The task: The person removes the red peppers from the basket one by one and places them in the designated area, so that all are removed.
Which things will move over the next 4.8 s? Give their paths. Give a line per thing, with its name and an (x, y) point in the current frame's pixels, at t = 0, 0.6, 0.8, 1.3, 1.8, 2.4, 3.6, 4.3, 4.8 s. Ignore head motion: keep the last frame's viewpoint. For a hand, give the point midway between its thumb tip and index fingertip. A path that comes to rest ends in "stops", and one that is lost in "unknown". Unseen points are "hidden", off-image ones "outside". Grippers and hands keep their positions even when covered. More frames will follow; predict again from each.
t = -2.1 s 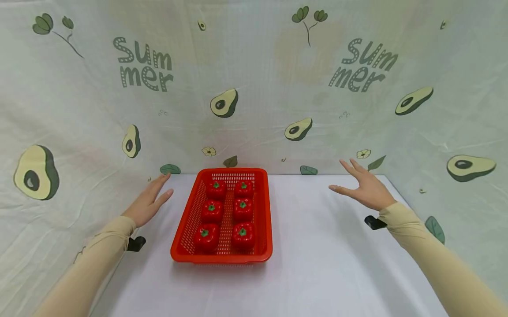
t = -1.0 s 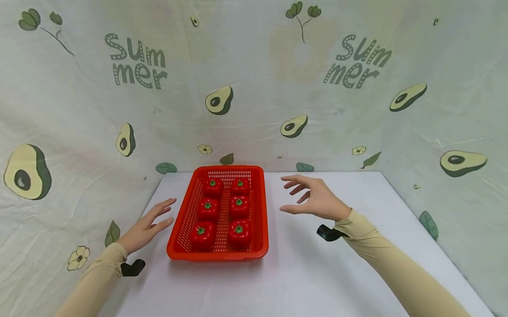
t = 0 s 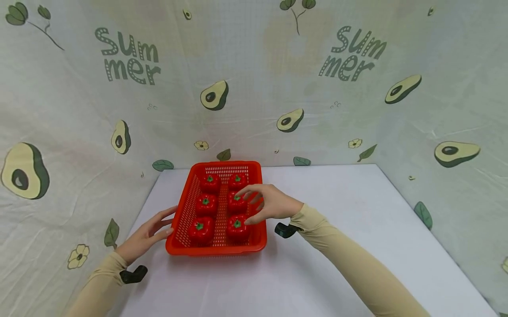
red bell pepper: (237, 228) (237, 228) (237, 228) (236, 231) (236, 231) (236, 213) (275, 169) (281, 180) (280, 185)
right hand: (241, 212) (232, 222) (231, 226) (231, 232) (231, 232) (232, 213) (275, 164) (281, 175) (281, 181)

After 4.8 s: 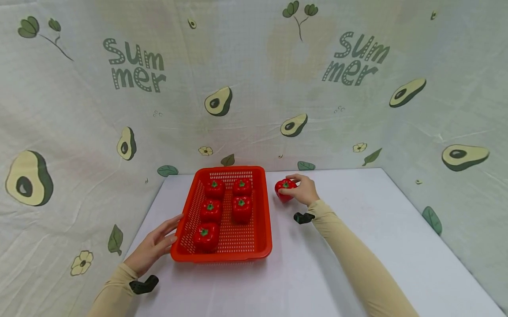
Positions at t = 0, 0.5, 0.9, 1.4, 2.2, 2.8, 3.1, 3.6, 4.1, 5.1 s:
right hand: (285, 185) (286, 187) (285, 186) (285, 185) (259, 177) (236, 195) (234, 198) stops

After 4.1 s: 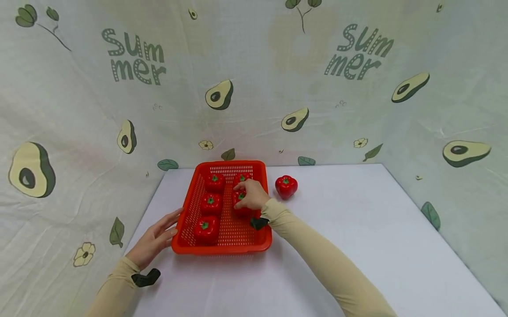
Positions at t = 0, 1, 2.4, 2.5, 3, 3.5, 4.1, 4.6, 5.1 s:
red bell pepper: (242, 203) (241, 200) (263, 172) (266, 172) (285, 167) (303, 171) (310, 182) (311, 187) (309, 188)
right hand: (234, 199) (233, 196) (258, 168) (261, 167) (282, 161) (302, 164) (311, 175) (310, 181) (308, 183)

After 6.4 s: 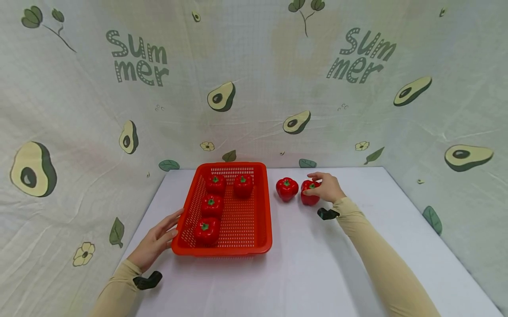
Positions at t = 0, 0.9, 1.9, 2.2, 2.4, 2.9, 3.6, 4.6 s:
right hand: (309, 184) (289, 169) (249, 169) (241, 170) (238, 171) (234, 177) (235, 183) (233, 183)

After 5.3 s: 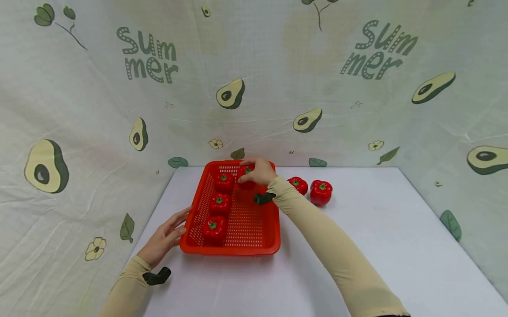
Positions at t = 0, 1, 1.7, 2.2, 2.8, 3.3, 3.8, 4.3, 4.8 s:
red bell pepper: (247, 177) (260, 169) (288, 164) (315, 166) (341, 176) (349, 185) (352, 192) (349, 198) (347, 198)
right hand: (239, 173) (253, 166) (282, 157) (311, 159) (338, 168) (348, 177) (351, 185) (347, 191) (345, 192)

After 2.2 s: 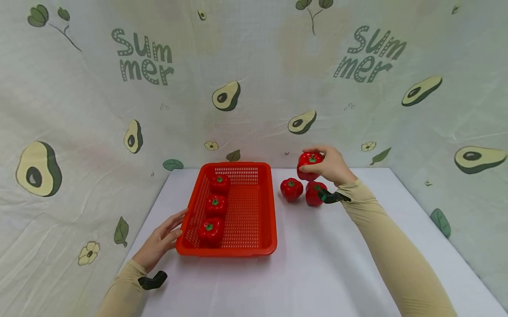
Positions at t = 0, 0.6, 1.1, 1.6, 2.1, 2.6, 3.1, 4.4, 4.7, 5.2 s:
red bell pepper: (310, 166) (335, 176) (343, 184) (346, 192) (343, 198) stops
right hand: (306, 160) (332, 169) (341, 177) (345, 185) (341, 191) (340, 192) (338, 193) (342, 187) (339, 178) (319, 168)

